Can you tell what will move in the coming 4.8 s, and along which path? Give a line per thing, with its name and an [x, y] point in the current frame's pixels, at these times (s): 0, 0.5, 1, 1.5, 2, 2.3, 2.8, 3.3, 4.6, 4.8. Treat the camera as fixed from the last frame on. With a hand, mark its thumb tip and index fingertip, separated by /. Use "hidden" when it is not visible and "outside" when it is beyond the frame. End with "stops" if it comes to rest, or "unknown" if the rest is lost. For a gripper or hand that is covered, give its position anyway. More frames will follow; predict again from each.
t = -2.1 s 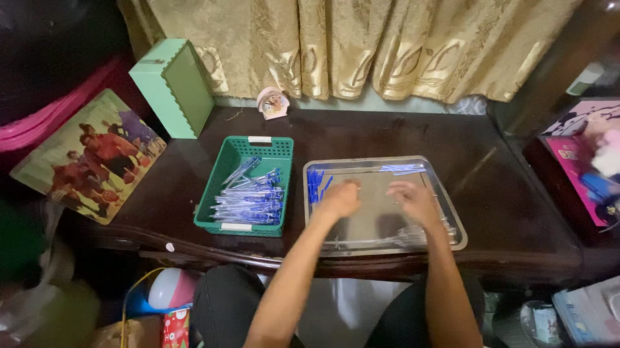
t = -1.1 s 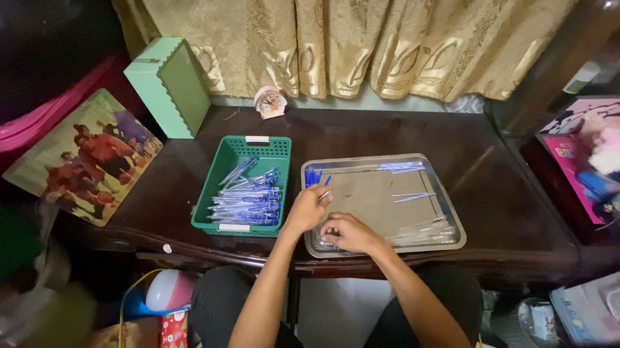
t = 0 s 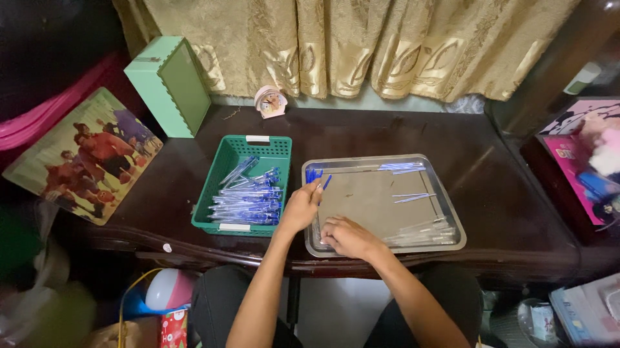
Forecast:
clear pen barrel: [316, 191] [321, 197] [330, 200] [330, 202] [326, 205] [330, 205] [329, 206] [331, 209] [331, 204] [331, 204]
thin blue ink refill: [414, 198] [414, 198] [414, 198] [414, 198] [414, 198] [414, 198] [414, 198] [410, 199] [369, 195] [356, 197]
left hand: [319, 189]/[321, 181] [328, 194]/[332, 195] [341, 203]/[344, 198] [339, 204]/[342, 197] [342, 206]/[344, 203] [344, 207]/[347, 205] [340, 207]/[349, 199] [339, 213]/[343, 206] [343, 204]/[347, 199] [343, 206]/[347, 201]
right hand: [324, 241]/[325, 240] [351, 202]/[348, 192] [357, 195]/[353, 191] [358, 193]/[354, 189] [352, 204]/[348, 198] [349, 205]/[347, 200] [412, 198]/[413, 191] [419, 195]/[420, 193] [381, 201]/[364, 195] [380, 203]/[358, 199]

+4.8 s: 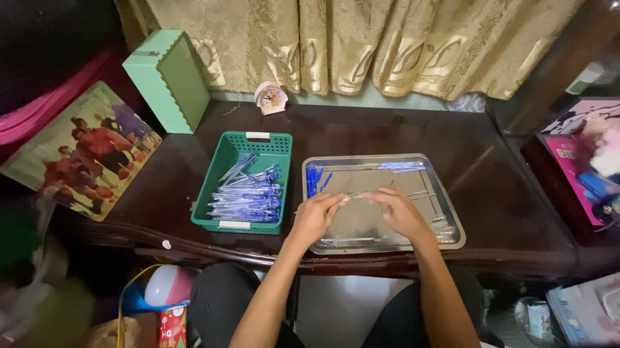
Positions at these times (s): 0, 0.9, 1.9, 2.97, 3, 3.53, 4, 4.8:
clear pen barrel: [331, 202] [331, 204] [324, 207] [319, 208] [319, 208] [321, 211] [323, 213] [321, 218]
blue pen plunger: [327, 179] [327, 179] [327, 179] [335, 194] [333, 196] [335, 203] [340, 204] hidden
left hand: [344, 204]/[348, 199] [342, 206]/[347, 201] [325, 212]/[329, 203] [319, 214]/[320, 207] [319, 215]/[320, 208] [321, 216]/[323, 209] [324, 217]/[325, 213] [325, 221]/[328, 219]
right hand: [381, 202]/[359, 197] [381, 204]/[361, 200] [357, 187]/[347, 174] [337, 192]/[332, 194] [338, 195]/[333, 197] [339, 201]/[335, 204] [339, 207]/[337, 209] [334, 209]/[331, 193]

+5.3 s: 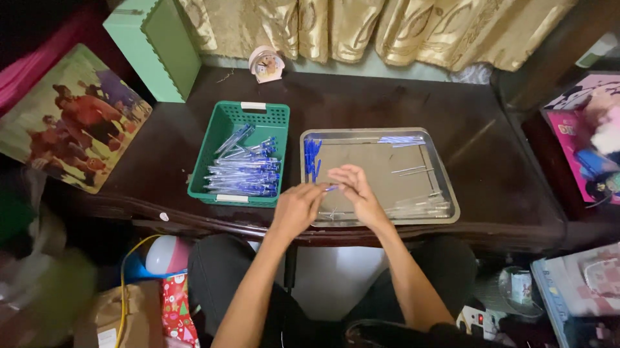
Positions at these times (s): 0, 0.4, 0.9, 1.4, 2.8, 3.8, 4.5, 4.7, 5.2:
clear pen barrel: [322, 190] [312, 188] [247, 159] [251, 159] hidden hidden hidden hidden hidden
left hand: [326, 193]/[327, 194] [316, 192]/[316, 192] [246, 166]/[252, 159] [245, 171]/[250, 168] [394, 190]/[399, 183] [322, 192]/[325, 187] [312, 187]/[316, 181] stops
right hand: [342, 187]/[342, 169] [341, 193]/[338, 180] [402, 198]/[402, 195] [429, 198]/[428, 196] [446, 206]/[446, 204] [357, 214]/[350, 200] [335, 211]/[332, 204] [336, 211]/[333, 207] [336, 209]/[337, 209]

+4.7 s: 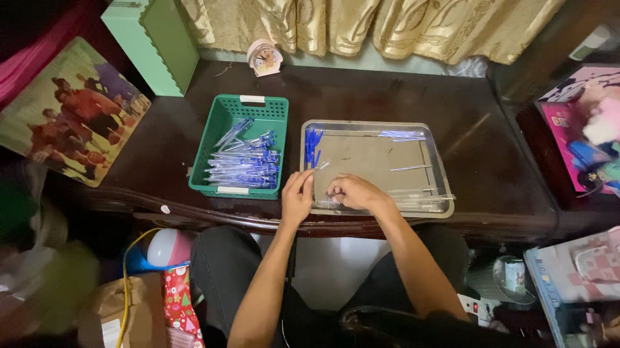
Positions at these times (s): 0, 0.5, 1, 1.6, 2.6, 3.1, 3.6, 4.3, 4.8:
clear pen barrel: [317, 169] [319, 170] [320, 171] [321, 174] stops
left hand: [311, 176]/[315, 171] [313, 177]/[316, 172] [313, 178]/[316, 174] [314, 179]/[316, 176] [319, 181]/[320, 176] [318, 180]/[318, 176] [318, 180]/[321, 177] stops
right hand: [335, 200]/[332, 196] [335, 198]/[336, 198] [328, 200]/[328, 197] [329, 192]/[323, 186] [338, 167]/[327, 162] [337, 172]/[328, 163] [342, 176]/[332, 170] [341, 181]/[331, 171] [339, 181]/[331, 163]

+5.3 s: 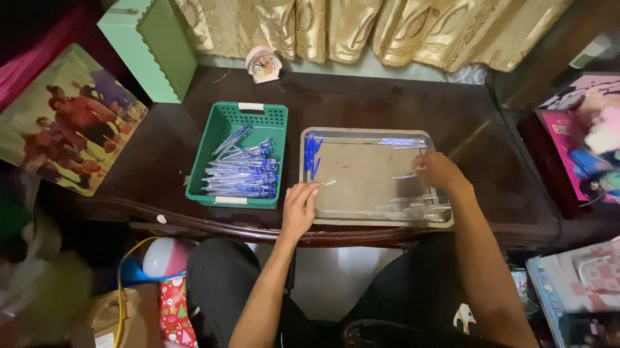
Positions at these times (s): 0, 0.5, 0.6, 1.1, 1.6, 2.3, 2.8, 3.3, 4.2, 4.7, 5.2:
clear pen barrel: [323, 185] [323, 184] [322, 184] [321, 183] [321, 184] [320, 185] [320, 183] [320, 183] [320, 185] [307, 180] [309, 179]
thin blue ink refill: [409, 176] [408, 177] [407, 177] [389, 159] [350, 173] [340, 176] [345, 171] [348, 171] hidden hidden hidden
left hand: [316, 190]/[322, 186] [316, 190]/[321, 187] [318, 191]/[321, 187] [315, 190]/[319, 186] [314, 190]/[321, 185] [314, 190]/[321, 186] [313, 190]/[319, 185] [314, 191]/[318, 186] [315, 190]/[320, 185] [302, 188]/[305, 181] [305, 188]/[308, 181]
right hand: [416, 176]/[413, 171] [411, 175]/[410, 174] [410, 176]/[410, 173] [400, 163]/[396, 158] [366, 170]/[361, 175] [361, 179]/[351, 180] [366, 168]/[359, 173] [367, 169]/[358, 171] [341, 179]/[324, 157] [322, 164]/[311, 157] [322, 169]/[316, 165]

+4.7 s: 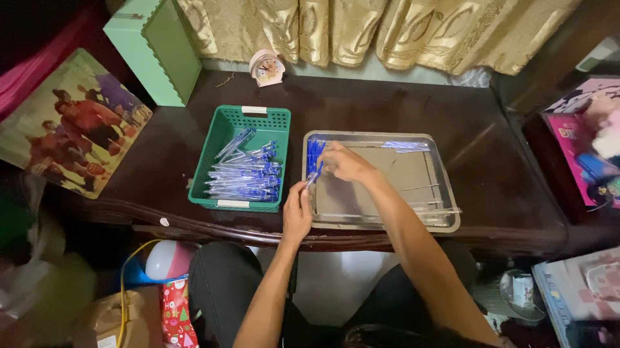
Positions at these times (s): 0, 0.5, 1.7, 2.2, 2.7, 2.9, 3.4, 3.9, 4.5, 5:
clear pen barrel: [309, 184] [311, 183] [322, 187] [322, 190] [324, 192] [325, 193] [322, 195] [323, 195] [328, 192] [329, 194]
blue pen plunger: [320, 168] [321, 169] [338, 180] [339, 183] [337, 186] hidden hidden hidden hidden hidden
left hand: [304, 192]/[308, 184] [307, 191]/[310, 185] [319, 193]/[320, 189] [321, 195]/[322, 191] [322, 196]/[324, 193] stops
right hand: [324, 167]/[314, 161] [324, 172]/[318, 169] [345, 177]/[334, 179] [345, 180]/[334, 184] [339, 181]/[334, 186] [339, 181]/[334, 185] [327, 183]/[322, 187] [331, 187]/[330, 193] [345, 191]/[342, 188] [346, 193]/[342, 190]

